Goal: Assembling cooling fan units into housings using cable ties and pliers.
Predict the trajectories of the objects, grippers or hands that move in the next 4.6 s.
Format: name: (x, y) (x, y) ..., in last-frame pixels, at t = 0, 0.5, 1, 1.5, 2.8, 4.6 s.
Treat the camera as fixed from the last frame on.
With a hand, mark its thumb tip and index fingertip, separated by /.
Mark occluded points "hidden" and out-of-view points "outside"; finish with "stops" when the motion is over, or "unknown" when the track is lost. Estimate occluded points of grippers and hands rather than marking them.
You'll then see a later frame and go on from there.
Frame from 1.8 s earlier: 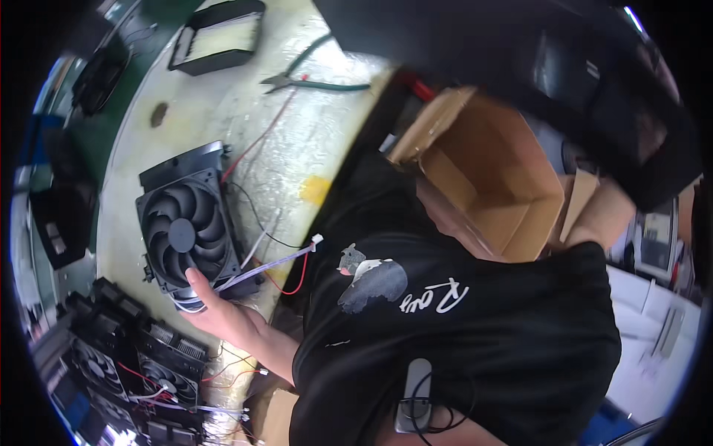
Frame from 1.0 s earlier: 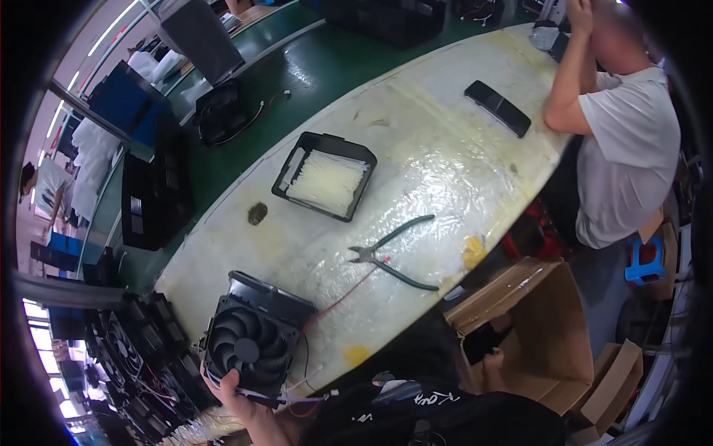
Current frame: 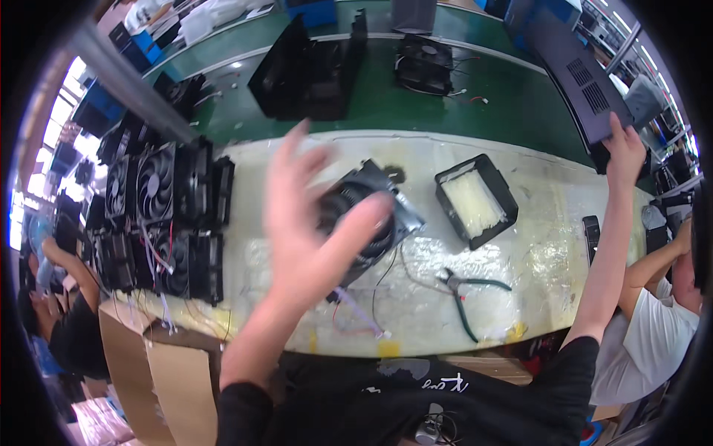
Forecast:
black cooling fan unit with heatsink: (362, 221) (362, 221) (345, 234) (506, 407) (382, 297) (593, 105)
black plastic housing: (579, 84) (506, 211) (306, 152) (317, 268) (314, 237) (566, 115)
left hand: (375, 199)/(309, 134) (296, 14)/(383, 25) (51, 116)/(70, 101) (261, 265)/(247, 209) (276, 285)/(280, 250) (577, 75)/(546, 48)
right hand: (612, 114)/(610, 117) (455, 314)/(465, 281) (388, 262)/(349, 231) (506, 405)/(502, 338) (407, 328)/(399, 291) (636, 127)/(619, 113)

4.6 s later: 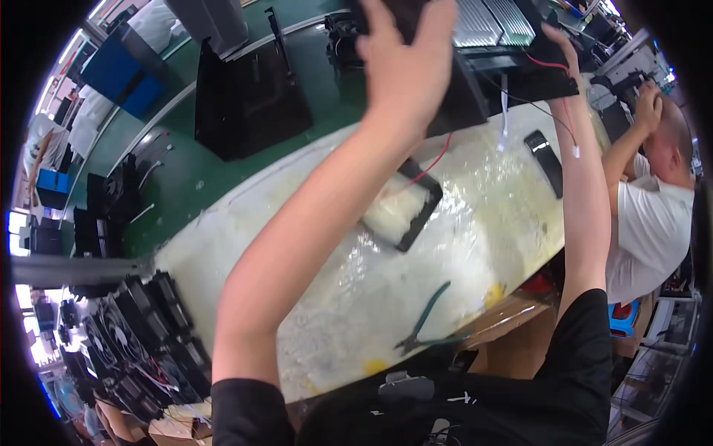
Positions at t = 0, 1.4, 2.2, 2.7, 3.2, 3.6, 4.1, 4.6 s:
black plastic housing: (457, 61) (497, 119) stops
black cooling fan unit with heatsink: (345, 42) (374, 24) (392, 437) (318, 368) (307, 332) (311, 338) (304, 342) (306, 336)
left hand: (446, 10)/outside (373, 21)/(358, 31) outside/(265, 345) (268, 391)/(235, 360) (250, 342)/(233, 325) (283, 361)/(244, 340) (266, 353)/(241, 334) (256, 355)/(247, 335)
right hand: (554, 31)/(526, 23) (533, 17)/(519, 29) unknown

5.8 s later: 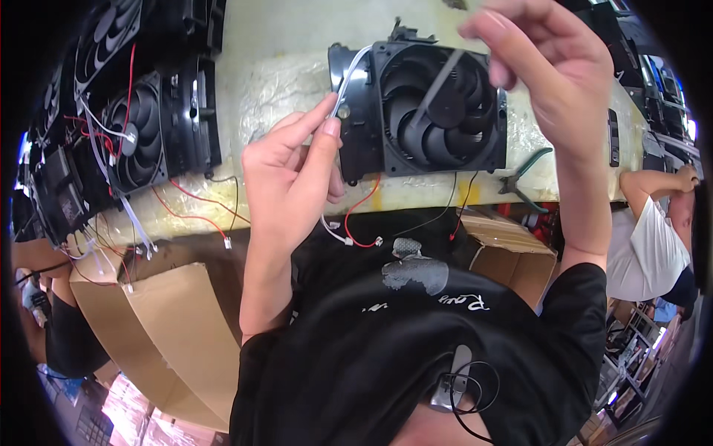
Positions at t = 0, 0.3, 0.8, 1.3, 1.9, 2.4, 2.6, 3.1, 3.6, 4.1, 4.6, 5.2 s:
white cable tie: (437, 87) (370, 83) (362, 106) (356, 130) (368, 114) (368, 114) (367, 116) (363, 122) (377, 135) (368, 145) (357, 160) (342, 114)
left hand: (337, 126)/(344, 97) (340, 133)/(345, 105) (348, 143)/(356, 114) (351, 153)/(348, 120) (364, 137)/(359, 109) (365, 136)/(352, 104) (369, 134)/(355, 101) (368, 138)/(349, 102) (374, 145)/(374, 131) (359, 147)/(360, 140) (353, 156)/(351, 147) (346, 127)/(349, 109)
right hand: (501, 31)/(490, 13) (381, 19)/(381, 19) (373, 61)/(378, 62) (378, 111)/(369, 96) (387, 109)/(366, 90) (387, 109)/(366, 89) (383, 108)/(371, 93) (383, 107)/(388, 102) (389, 133)/(392, 114) (388, 149)/(393, 140) (378, 166)/(385, 157) (513, 201)/(536, 149)

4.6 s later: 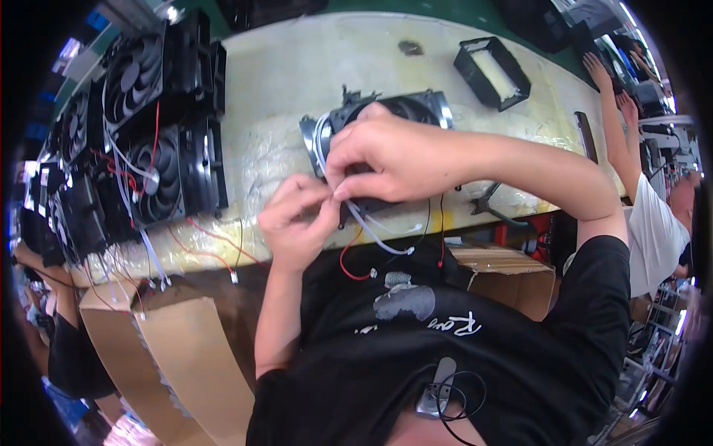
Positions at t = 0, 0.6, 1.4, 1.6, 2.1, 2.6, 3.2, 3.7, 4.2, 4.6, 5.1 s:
black cooling fan unit with heatsink: (379, 139) (379, 139) (379, 139) (379, 139) (379, 139) (379, 139) (379, 139) (379, 139) (378, 126) (582, 232) (500, 241)
black plastic housing: hidden hidden hidden hidden hidden (563, 26) (556, 4) (595, 101) outside (406, 63) (387, 162)
green-handled cutting pliers: (490, 205) (490, 205) (362, 164) (355, 166) (516, 142) (493, 147) stops
white cable tie: (334, 197) (319, 161) (310, 155) (316, 159) hidden hidden hidden hidden hidden hidden hidden
left hand: (333, 196)/(330, 188) (324, 171)/(324, 156) (313, 161)/(312, 157) (318, 161)/(317, 159) (288, 293)/(288, 296) (180, 271)/(168, 260) (334, 360)/(336, 360) unknown
right hand: (348, 198)/(355, 191) (488, 216)/(500, 163) (410, 157)/(365, 115) (407, 156)/(362, 125) (508, 144)/(505, 120) (550, 23)/(558, 27) (582, 6)/(582, 10) (567, 138)/(587, 104) (402, 174)/(390, 135) (570, 295)/(604, 241) (562, 280)/(542, 253)

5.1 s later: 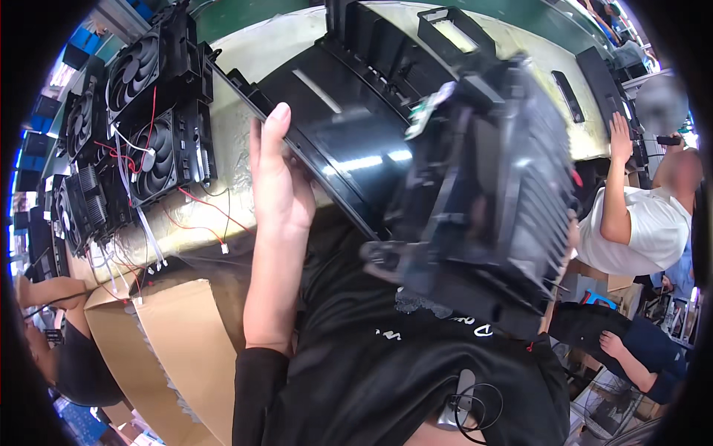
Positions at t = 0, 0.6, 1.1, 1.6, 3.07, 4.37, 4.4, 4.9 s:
black cooling fan unit with heatsink: (485, 195) (396, 156) (394, 163) (395, 153) (373, 146) (535, 5) (533, 4) outside
black plastic housing: (345, 123) (316, 112) (320, 114) (326, 115) (336, 109) (522, 0) outside outside
left hand: (282, 107)/(286, 103) (277, 159)/(279, 144) (274, 161)/(279, 145) (268, 129)/(282, 125) (306, 191)/(306, 171) (533, 1)/outside (533, 2)/outside outside
right hand: (555, 218)/(527, 195) (457, 174)/(419, 153) (442, 195)/(413, 159) (439, 188)/(406, 153) (506, 137)/(493, 135) (563, 20)/(555, 21) (560, 19)/(553, 20) outside

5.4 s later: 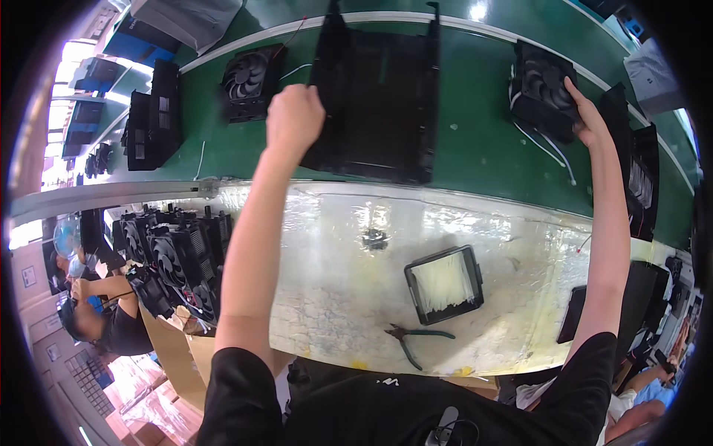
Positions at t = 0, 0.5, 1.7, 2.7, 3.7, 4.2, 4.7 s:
black cooling fan unit with heatsink: (544, 89) (544, 147) (315, 297) (314, 315) (312, 328) (305, 332) (305, 332)
black plastic housing: (373, 100) (354, 190) (354, 190) (354, 190) (354, 190) hidden hidden
white cable tie: hidden hidden hidden hidden (283, 342) (279, 328) (270, 326)
left hand: (314, 87)/(307, 101) (342, 338)/(128, 108) (286, 319)/(266, 294) (282, 319)/(266, 298) (280, 332)/(279, 318) (276, 338)/(277, 323) (278, 340)/(280, 323)
right hand: (564, 79)/(553, 88) (659, 212)/(618, 125) (316, 370)/(313, 353) (484, 269)/(491, 265) (274, 341)/(273, 326) (263, 317)/(264, 307) (255, 317)/(258, 307)

